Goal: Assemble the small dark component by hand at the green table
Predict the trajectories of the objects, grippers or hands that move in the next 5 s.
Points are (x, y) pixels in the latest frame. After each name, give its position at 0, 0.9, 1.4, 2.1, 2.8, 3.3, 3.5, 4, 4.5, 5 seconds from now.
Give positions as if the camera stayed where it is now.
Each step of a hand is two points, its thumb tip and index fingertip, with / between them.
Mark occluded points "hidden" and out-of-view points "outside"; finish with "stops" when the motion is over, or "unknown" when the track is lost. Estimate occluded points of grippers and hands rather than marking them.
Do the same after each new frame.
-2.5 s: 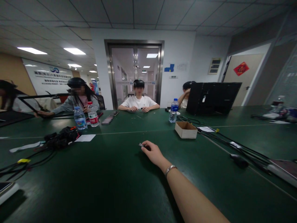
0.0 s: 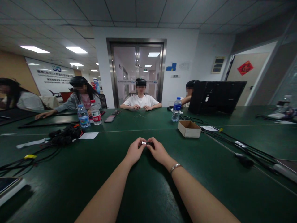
left hand: (146, 144)/(147, 143) (146, 144)/(146, 142) (146, 143)/(145, 138) (146, 144)/(147, 142) (144, 139)/(143, 148) (142, 138)/(140, 148) (143, 139)/(141, 146) (142, 139)/(142, 145) (142, 138)/(140, 148) (143, 139)/(142, 144)

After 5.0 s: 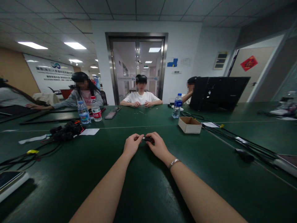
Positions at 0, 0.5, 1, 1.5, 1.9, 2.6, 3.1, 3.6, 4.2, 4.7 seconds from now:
left hand: (143, 135)/(142, 140) (144, 139)/(143, 135) (143, 137)/(143, 133) (141, 135)/(141, 133) (142, 136)/(142, 134) (144, 138)/(144, 137) stops

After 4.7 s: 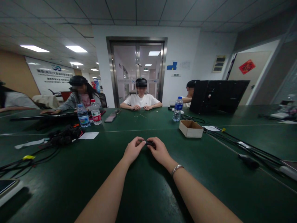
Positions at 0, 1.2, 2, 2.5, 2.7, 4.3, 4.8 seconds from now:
small black plastic component: (150, 143) (150, 144) (150, 144) (150, 144) (150, 144) hidden (170, 152)
small silver metal connector: (145, 142) (145, 143) (144, 143) (145, 143) (145, 143) hidden (172, 151)
right hand: (149, 146)/(146, 142) (149, 147)/(146, 142) (149, 147)/(146, 143) (149, 147)/(147, 143) (147, 147)/(146, 143) (216, 155)/(215, 155) (171, 153)/(168, 153)

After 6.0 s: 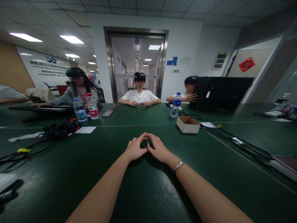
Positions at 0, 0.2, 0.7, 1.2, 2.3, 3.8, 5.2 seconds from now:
small silver metal connector: (148, 144) (147, 144) (140, 142) (143, 142) stops
left hand: (147, 149)/(148, 135) (148, 147)/(149, 140) (144, 144)/(145, 141) (146, 143)/(145, 139) (144, 140)/(145, 140) (145, 139)/(145, 142) (144, 138)/(143, 142)
right hand: (149, 147)/(145, 137) (152, 147)/(148, 141) (153, 147)/(149, 136) (149, 147)/(147, 143) stops

